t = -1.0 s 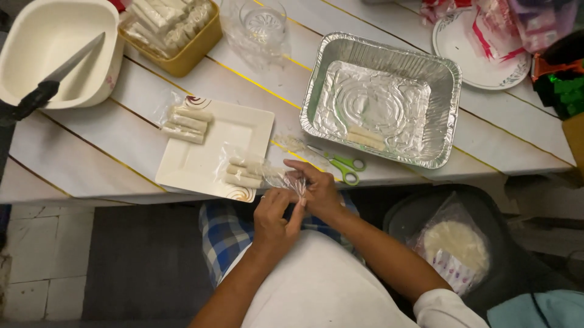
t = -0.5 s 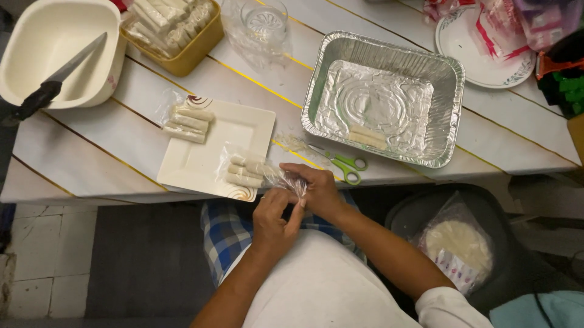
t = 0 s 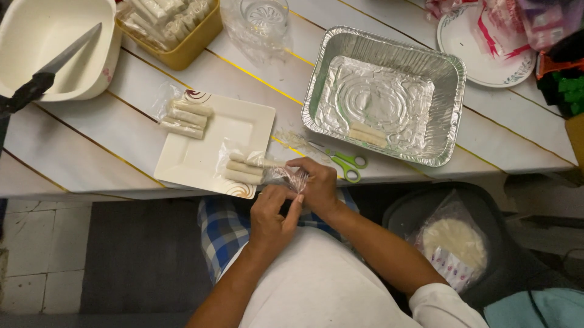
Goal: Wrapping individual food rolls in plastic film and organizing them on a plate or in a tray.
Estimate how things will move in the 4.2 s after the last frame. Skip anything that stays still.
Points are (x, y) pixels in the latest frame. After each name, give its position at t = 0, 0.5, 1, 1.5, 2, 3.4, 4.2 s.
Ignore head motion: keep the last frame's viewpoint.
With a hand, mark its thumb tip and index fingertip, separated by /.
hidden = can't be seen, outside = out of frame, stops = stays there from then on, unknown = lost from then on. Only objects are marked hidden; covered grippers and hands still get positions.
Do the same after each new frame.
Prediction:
left hand: (301, 197)/(297, 200) (298, 188)/(290, 182) (306, 192)/(292, 183) (294, 189)/(292, 186) (297, 191)/(296, 188) (293, 179)/(291, 171) (301, 185)/(300, 182)
right hand: (281, 180)/(287, 164) (281, 186)/(287, 174) (288, 184)/(291, 167) (287, 182)/(303, 154) (277, 184)/(278, 165) (270, 174)/(272, 150) (261, 162)/(263, 152)

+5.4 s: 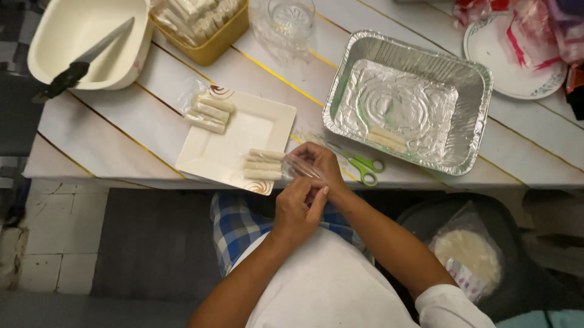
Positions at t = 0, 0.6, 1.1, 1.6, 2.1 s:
clear plastic bag of spring rolls: (274, 166) (272, 165) (278, 158) (284, 152) (285, 151)
left hand: (328, 188)/(326, 187) (327, 188)/(324, 187) (244, 143)/(235, 132) (242, 126)/(259, 128) (242, 136)/(277, 135)
right hand: (292, 165)/(292, 153) (287, 157)/(290, 153) (284, 144)/(290, 140) (294, 132)/(297, 130) (298, 137)/(298, 128)

